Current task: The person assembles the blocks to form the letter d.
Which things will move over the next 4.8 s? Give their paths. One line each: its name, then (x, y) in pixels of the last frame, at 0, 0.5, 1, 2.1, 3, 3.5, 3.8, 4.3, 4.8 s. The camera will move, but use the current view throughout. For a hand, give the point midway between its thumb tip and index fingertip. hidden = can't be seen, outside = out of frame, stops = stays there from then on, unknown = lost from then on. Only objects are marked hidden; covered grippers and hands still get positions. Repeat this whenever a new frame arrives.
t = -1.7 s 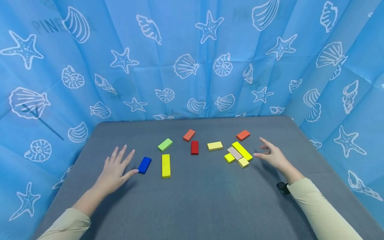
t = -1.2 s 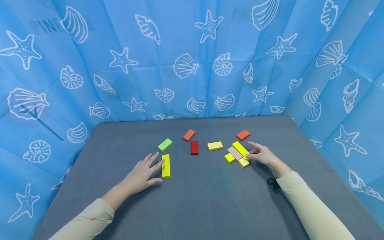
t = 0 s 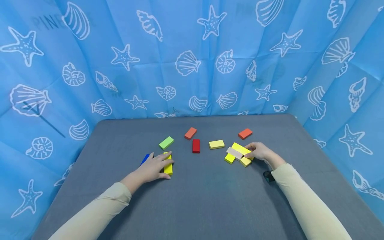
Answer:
long yellow block: (168, 164) (169, 162) (170, 163) (180, 170) (197, 173) (197, 173) (197, 172) (200, 169) (200, 170)
long yellow block: (242, 151) (243, 150) (238, 144) (199, 153) (197, 149) stops
left hand: (177, 170) (176, 166) (173, 168) (188, 175) (203, 179) (201, 182) (202, 181) (204, 178) (204, 179)
right hand: (249, 153) (250, 151) (244, 143) (203, 144) (199, 140) (200, 147) stops

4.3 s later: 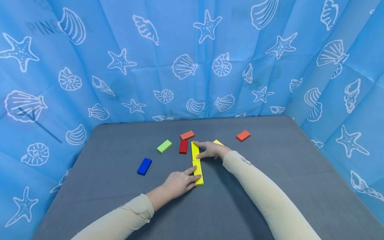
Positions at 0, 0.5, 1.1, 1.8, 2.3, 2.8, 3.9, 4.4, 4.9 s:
pale yellow rectangular block: (218, 143) (218, 143) (218, 143) (218, 143) (218, 143) (218, 146) (211, 136) (198, 135) (193, 137)
left hand: (202, 182) (203, 183) (204, 182) (203, 170) stops
right hand: (198, 150) (197, 151) (198, 150) (222, 139) (222, 143) (221, 145) (215, 133) (203, 133) (197, 134)

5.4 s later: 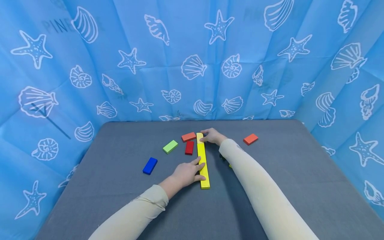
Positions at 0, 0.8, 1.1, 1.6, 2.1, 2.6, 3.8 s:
beige block: (239, 159) (239, 159) (239, 159) (239, 159) (240, 159) (238, 146) (199, 127)
right hand: (204, 136) (227, 145) (240, 154) (241, 158) (242, 160) (241, 144) (204, 125)

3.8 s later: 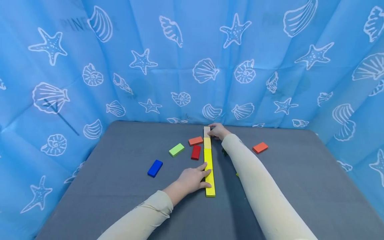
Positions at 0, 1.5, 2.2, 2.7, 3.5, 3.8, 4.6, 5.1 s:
long yellow block: (210, 183) (211, 194) stops
left hand: (215, 180) (217, 191) (217, 191) (212, 186) (218, 194) stops
right hand: (212, 130) (213, 137) (215, 148) (218, 163) (249, 162) (259, 158) (265, 150) (263, 150)

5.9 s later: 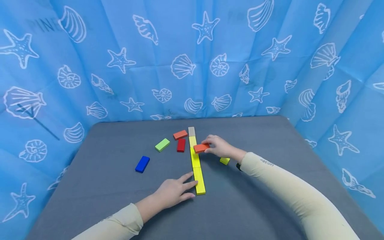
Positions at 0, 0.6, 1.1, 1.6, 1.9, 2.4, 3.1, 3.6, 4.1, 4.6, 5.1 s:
orange block: (201, 147) (181, 161) (182, 160) (182, 160) (182, 160) (184, 159) (172, 156) (169, 153) (179, 152) (182, 149) (183, 147)
red block: (181, 145) (181, 145) (181, 145) (181, 145) (181, 145) (181, 144) (172, 144) (162, 140) stops
light green block: (162, 145) (162, 145) (162, 145) (162, 145) (162, 145) (162, 145) (160, 143) (153, 139) stops
left hand: (200, 190) (203, 195) (202, 195) (189, 177) (187, 165) (190, 160) (177, 156) (173, 154) (182, 154) (184, 154) (185, 153)
right hand: (206, 149) (186, 161) (196, 159) (199, 167) unknown

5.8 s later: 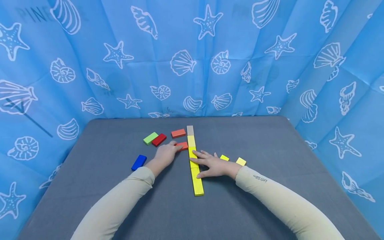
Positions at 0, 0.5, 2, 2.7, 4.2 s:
orange block: (178, 133) (178, 133) (173, 137) (164, 154) (167, 152)
left hand: (183, 150) (184, 146) (178, 142) (171, 160) (172, 158)

